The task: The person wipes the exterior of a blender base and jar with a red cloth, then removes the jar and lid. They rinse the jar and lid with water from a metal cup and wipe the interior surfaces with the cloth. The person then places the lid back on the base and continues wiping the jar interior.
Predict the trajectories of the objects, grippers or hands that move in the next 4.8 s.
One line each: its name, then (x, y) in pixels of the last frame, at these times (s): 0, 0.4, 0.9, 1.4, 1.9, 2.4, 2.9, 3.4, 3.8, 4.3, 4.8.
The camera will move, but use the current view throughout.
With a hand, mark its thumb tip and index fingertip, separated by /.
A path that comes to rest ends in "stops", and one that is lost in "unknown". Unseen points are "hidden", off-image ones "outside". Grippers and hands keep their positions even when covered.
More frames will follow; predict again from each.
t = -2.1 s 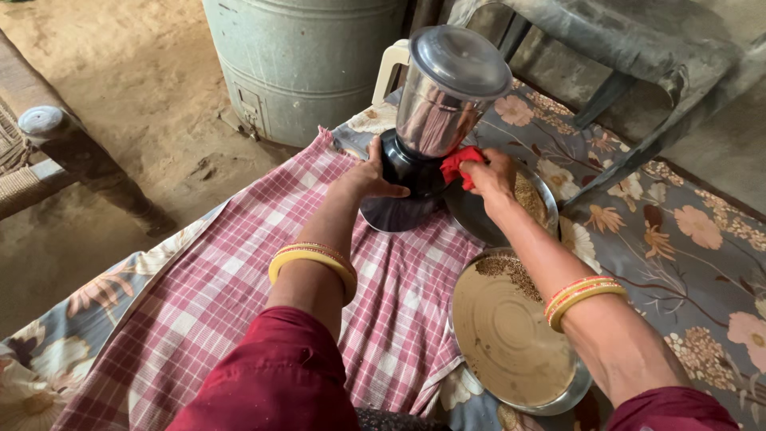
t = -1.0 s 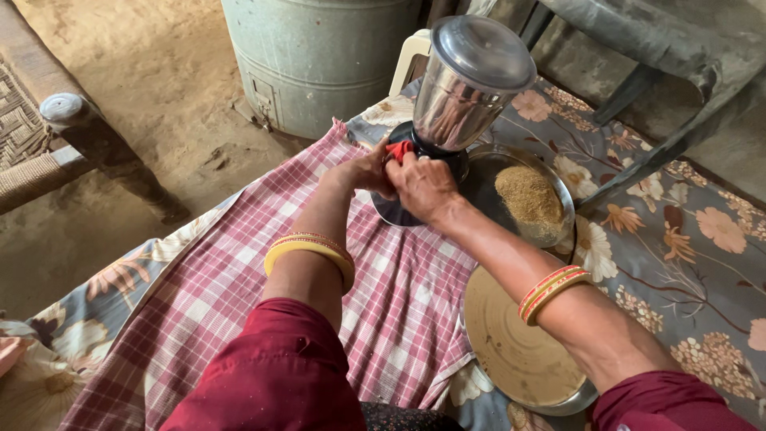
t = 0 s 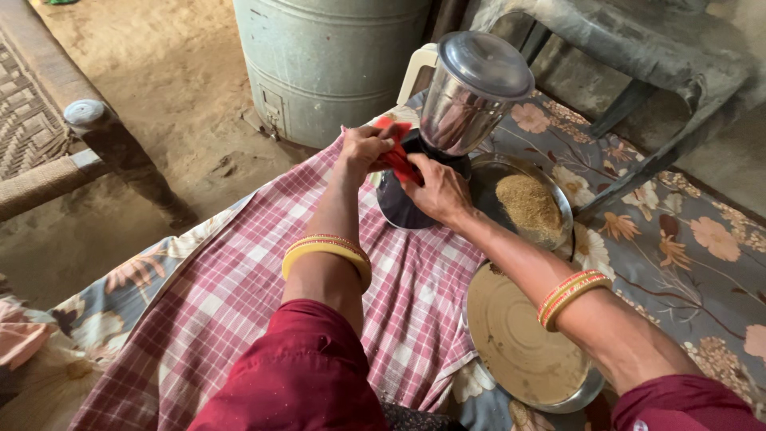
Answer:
red cloth: (395, 151) (412, 157) (379, 188) (379, 125) (410, 136) (399, 134) (411, 140) (405, 132) (404, 138) (386, 152) (411, 131)
left hand: (393, 139)/(393, 133) (409, 154)/(406, 131) (371, 164)/(366, 163) (379, 141)/(378, 121) (414, 197)/(411, 150) (387, 153)/(391, 134) (416, 178)/(414, 141) (410, 155)/(410, 129) (410, 127)/(413, 117) (388, 136)/(384, 148) (418, 143)/(410, 126)
right hand: (407, 180)/(411, 165) (453, 174)/(467, 158) (442, 183)/(465, 150) (433, 176)/(460, 151) (433, 180)/(463, 154) (436, 184)/(460, 155) (435, 180)/(463, 155) (434, 172)/(465, 154) (434, 172)/(469, 153) (432, 173)/(468, 152) (437, 177)/(468, 161)

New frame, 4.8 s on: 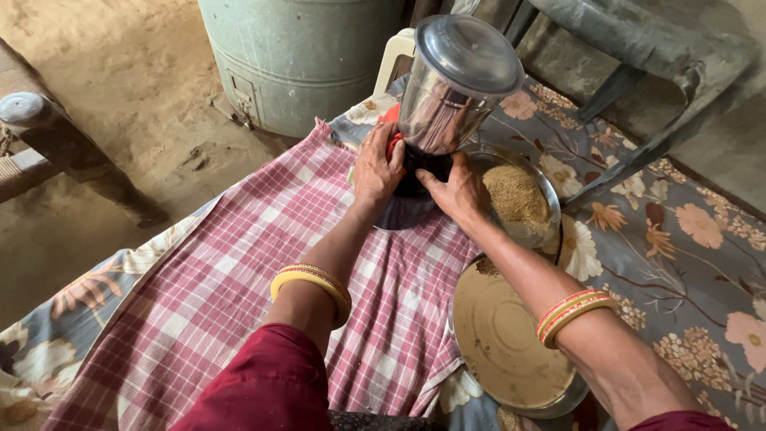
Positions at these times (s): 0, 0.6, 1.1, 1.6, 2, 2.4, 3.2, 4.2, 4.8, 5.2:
red cloth: (393, 127) (402, 201) (362, 181) (365, 185) (348, 185) (351, 170) (355, 189) (352, 150) (385, 134) (364, 159)
left hand: (401, 141)/(392, 122) (406, 191)/(397, 191) (355, 154)/(341, 159) (375, 192)/(367, 183) (352, 183)/(347, 181) (357, 181)/(348, 168) (363, 205)/(357, 193) (354, 163)/(347, 158) (381, 124)/(378, 117) (367, 135)/(359, 147)
right hand: (422, 176)/(455, 158) (417, 192)/(423, 199) (405, 183)/(399, 181) (401, 193)/(394, 183) (385, 201)/(381, 192) (382, 201)/(380, 196) (389, 204)/(385, 199) (408, 199)/(401, 194) (415, 188)/(395, 175) (404, 190)/(384, 171)

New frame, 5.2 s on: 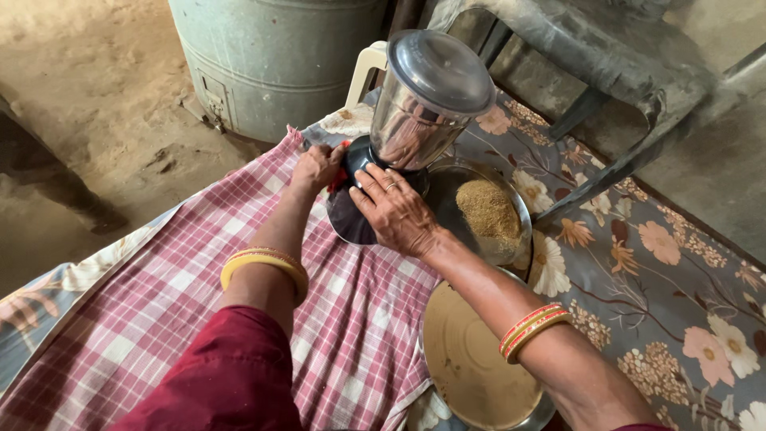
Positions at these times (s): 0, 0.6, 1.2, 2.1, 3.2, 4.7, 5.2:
red cloth: (339, 170) (330, 182) (361, 128) (354, 143) (384, 184) (451, 168) (418, 191)
left hand: (342, 146)/(334, 157) (331, 146)/(322, 152) (356, 126)/(349, 131) (359, 169)/(346, 145) (384, 241)/(391, 209) (381, 186)/(369, 144) (386, 200)/(367, 140)
right hand: (376, 206)/(356, 186) (369, 206)/(357, 192) (373, 210)/(359, 192) (389, 212)/(383, 205) (408, 223)/(409, 224) (459, 183)/(466, 150) (408, 198)/(424, 197)

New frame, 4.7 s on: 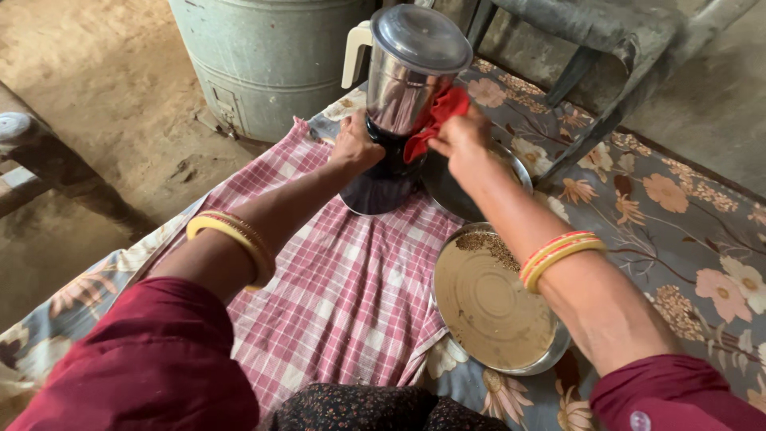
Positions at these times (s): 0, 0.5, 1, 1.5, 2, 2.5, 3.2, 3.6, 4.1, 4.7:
red cloth: (438, 120) (411, 146) (391, 140) (400, 180) (389, 178) (423, 152) (408, 149) (420, 149) (382, 169) (427, 164)
left hand: (377, 147)/(363, 111) (384, 161)/(360, 108) (386, 175)/(359, 125) (389, 174)/(385, 163) (383, 160)/(389, 154) (357, 148)/(341, 112) (381, 160)/(355, 101) (379, 168)/(355, 101) (380, 161)/(356, 101) (380, 172)/(359, 102)
right hand: (446, 132)/(449, 102) (402, 153)/(417, 151) (383, 152)/(392, 160) (392, 151)/(397, 162) (381, 158)/(384, 152) (427, 144)/(433, 138) (407, 153)/(417, 137) (420, 151)/(415, 141) (383, 172)/(390, 153) (430, 158)/(428, 150)

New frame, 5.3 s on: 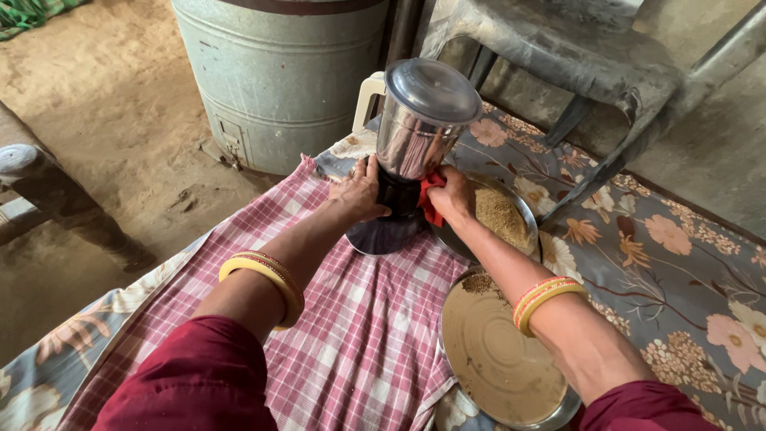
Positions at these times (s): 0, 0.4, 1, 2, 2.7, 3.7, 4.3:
red cloth: (431, 196) (413, 209) (450, 201) (461, 149) (434, 177) (444, 167) (435, 187)
left hand: (389, 217)/(371, 152) (387, 216)/(373, 153) (386, 163)/(373, 122) (365, 177)/(347, 128) (418, 151)/(374, 77) (406, 177)/(376, 135) (403, 184)/(376, 144)
right hand: (433, 190)/(430, 180) (416, 201)/(418, 191) (456, 196)/(451, 185) (468, 148)/(474, 134) (442, 167)/(436, 153) (452, 161)/(448, 134) (440, 178)/(430, 158)

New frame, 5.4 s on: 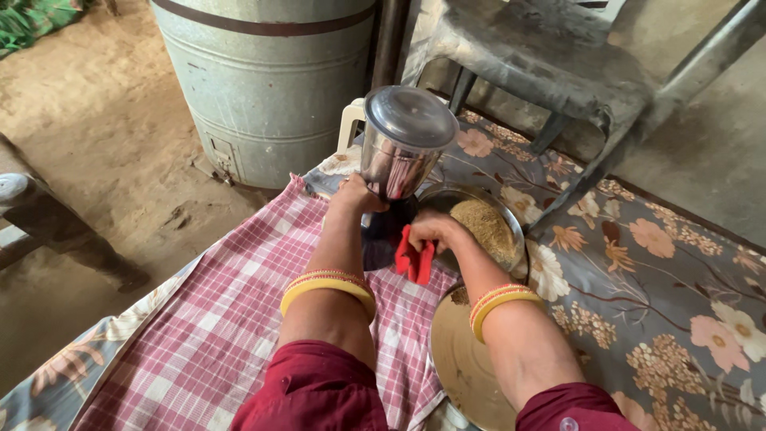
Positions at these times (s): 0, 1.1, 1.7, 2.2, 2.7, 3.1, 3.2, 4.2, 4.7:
red cloth: (414, 255) (452, 138) (405, 108) (436, 104) (457, 143) (389, 120) (377, 121) (419, 92) (454, 133)
left hand: (387, 211)/(356, 179) (422, 135)/(364, 77) (410, 151)/(371, 81) (417, 153)/(368, 87) (412, 155)/(360, 85) (404, 155)/(351, 83) (399, 152)/(346, 83) (412, 161)/(366, 105) (406, 156)/(359, 101)
right hand: (419, 245)/(412, 241) (466, 131)/(454, 127) (415, 118)/(410, 100) (436, 104)/(448, 115) (463, 126)/(455, 121) (391, 124)/(374, 114) (377, 126)/(358, 111) (415, 95)/(415, 84) (456, 114)/(453, 127)

